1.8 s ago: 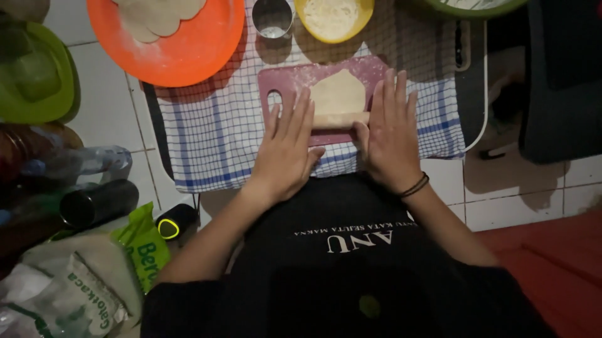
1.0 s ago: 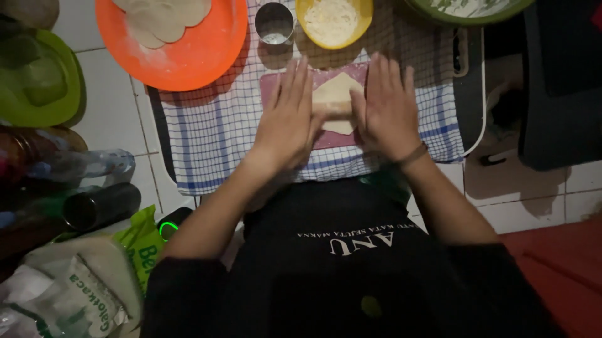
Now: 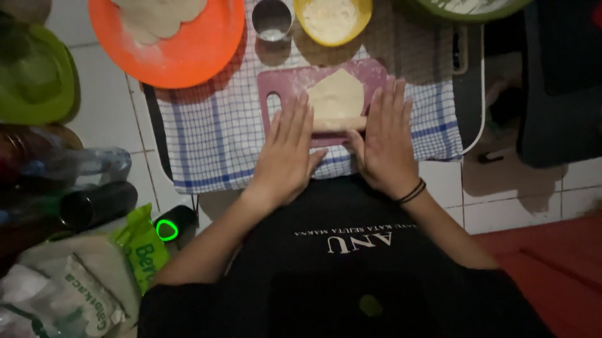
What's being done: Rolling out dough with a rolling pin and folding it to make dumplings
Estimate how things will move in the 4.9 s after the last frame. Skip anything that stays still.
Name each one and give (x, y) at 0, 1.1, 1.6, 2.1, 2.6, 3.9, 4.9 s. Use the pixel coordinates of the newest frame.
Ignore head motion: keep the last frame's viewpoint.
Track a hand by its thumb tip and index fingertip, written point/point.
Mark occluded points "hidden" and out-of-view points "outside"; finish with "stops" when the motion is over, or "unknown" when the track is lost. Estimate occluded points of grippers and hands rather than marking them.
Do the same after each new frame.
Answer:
wooden rolling pin: (337, 124) (335, 106) (332, 95) (337, 108) (336, 100) (338, 80) (338, 77)
left hand: (328, 151)/(311, 106) (326, 110)/(306, 66) (320, 87)/(300, 51) (322, 146)/(307, 105) (325, 137)/(310, 93) (324, 118)/(313, 78) (322, 121)/(314, 79)
right hand: (348, 127)/(376, 87) (351, 84)/(378, 45) (344, 62)/(371, 29) (346, 139)/(366, 98) (339, 132)/(361, 87) (343, 116)/(367, 71) (341, 116)/(363, 71)

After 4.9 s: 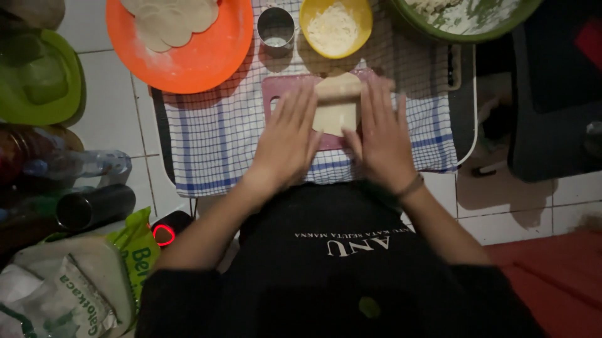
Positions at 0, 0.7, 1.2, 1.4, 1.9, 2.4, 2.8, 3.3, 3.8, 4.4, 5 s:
wooden rolling pin: (339, 91) (338, 122) (340, 129) (337, 123) (337, 126) (338, 131) (331, 102) (332, 116) (340, 128) (335, 111) (333, 94)
left hand: (323, 131)/(316, 92) (319, 155)/(311, 118) (317, 165)/(312, 129) (317, 147)/(310, 112) (318, 157)/(310, 119) (321, 170)/(307, 132) (317, 106)/(297, 66) (321, 139)/(306, 98) (327, 167)/(314, 126) (318, 119)/(310, 96) (316, 110)/(304, 74)
right hand: (341, 128)/(362, 86) (351, 145)/(369, 105) (351, 167)/(367, 122) (347, 154)/(364, 109) (344, 162)/(364, 117) (344, 172)/(369, 126) (334, 109)/(362, 62) (340, 140)/(361, 90) (346, 172)/(366, 119) (351, 124)/(359, 87) (342, 115)/(364, 68)

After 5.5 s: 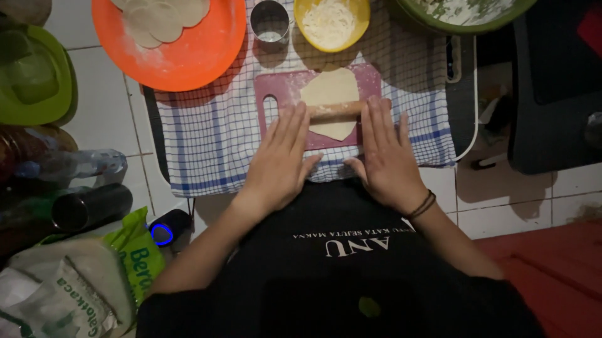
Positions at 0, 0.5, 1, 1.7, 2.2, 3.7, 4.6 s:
wooden rolling pin: (335, 111) (333, 94) (338, 131) (418, 60) (407, 47) (412, 59) (412, 59)
round metal cutter: (270, 23) (270, 23) (270, 23) (270, 23) (280, 26) (340, 108) (338, 105)
left hand: (322, 156)/(309, 112) (320, 128)/(306, 83) (322, 154)/(323, 127) (288, 59)/(273, 28) (292, 43)/outside (329, 112)/(337, 86) (324, 113)/(335, 85)
right hand: (344, 159)/(363, 108) (340, 125)/(360, 72) (359, 143)/(351, 121) (430, 94)/(435, 76) (412, 88)/(411, 66) (354, 117)/(359, 86) (337, 121)/(346, 91)

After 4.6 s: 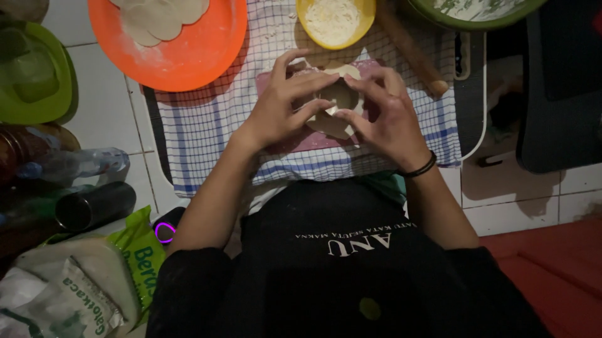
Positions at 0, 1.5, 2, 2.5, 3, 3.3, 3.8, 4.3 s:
round metal cutter: (338, 98) (342, 95) (336, 98) (333, 100) (336, 97) (341, 98) (291, 49) (287, 42)
left hand: (325, 107)/(335, 78) (329, 122)/(332, 72) (318, 131)/(330, 69) (318, 129)/(328, 71) (327, 125)/(329, 69) (332, 117)/(342, 70) (300, 73)/(280, 44) (313, 79)/(310, 66)
right hand: (338, 115)/(347, 84) (336, 122)/(338, 84) (334, 120)/(327, 76) (337, 129)/(324, 89) (318, 116)/(349, 64) (373, 71)/(378, 47) (352, 92)/(350, 79) (351, 80)/(352, 75)

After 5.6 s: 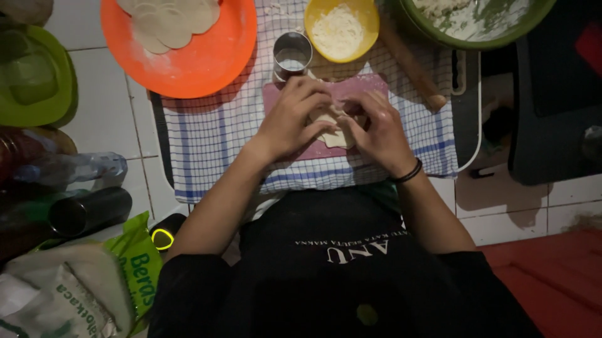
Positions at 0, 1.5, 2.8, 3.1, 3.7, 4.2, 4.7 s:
round dough wrapper: hidden (339, 112) (333, 110) (333, 108) (332, 103) (333, 100) (335, 100)
left hand: (339, 129)/(333, 104) (322, 116)/(327, 97) (314, 134)/(309, 127) (313, 124)/(314, 119) (312, 132)/(314, 122) (312, 131)/(315, 122) (324, 106)/(329, 95)
right hand: (338, 120)/(342, 104) (335, 117)/(335, 98) (330, 123)/(327, 105) (332, 121)/(330, 111) (328, 118)/(328, 112) (325, 112)/(328, 109) (337, 106)/(339, 103)

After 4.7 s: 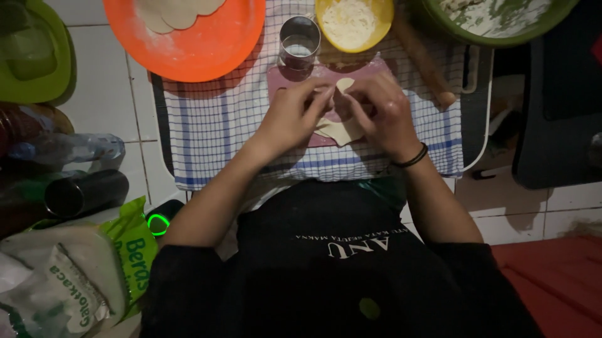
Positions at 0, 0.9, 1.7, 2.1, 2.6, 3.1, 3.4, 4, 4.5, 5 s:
round dough wrapper: (344, 90) (354, 97) (264, 76) (178, 33) (128, 6) (114, 3) outside (126, 13) (124, 11) outside
left hand: (333, 96)/(338, 85) (354, 116)/(345, 63) (279, 83)/(277, 74) (185, 28)/(197, 26) (113, 1)/outside outside/(98, 4) outside (93, 1)/(89, 2) outside (185, 44)/(188, 35)
right hand: (345, 97)/(348, 94) (353, 96)/(359, 73) (279, 79)/(282, 71) (206, 47)/(187, 12) (155, 7)/outside outside outside (142, 4)/outside outside (231, 15)/outside

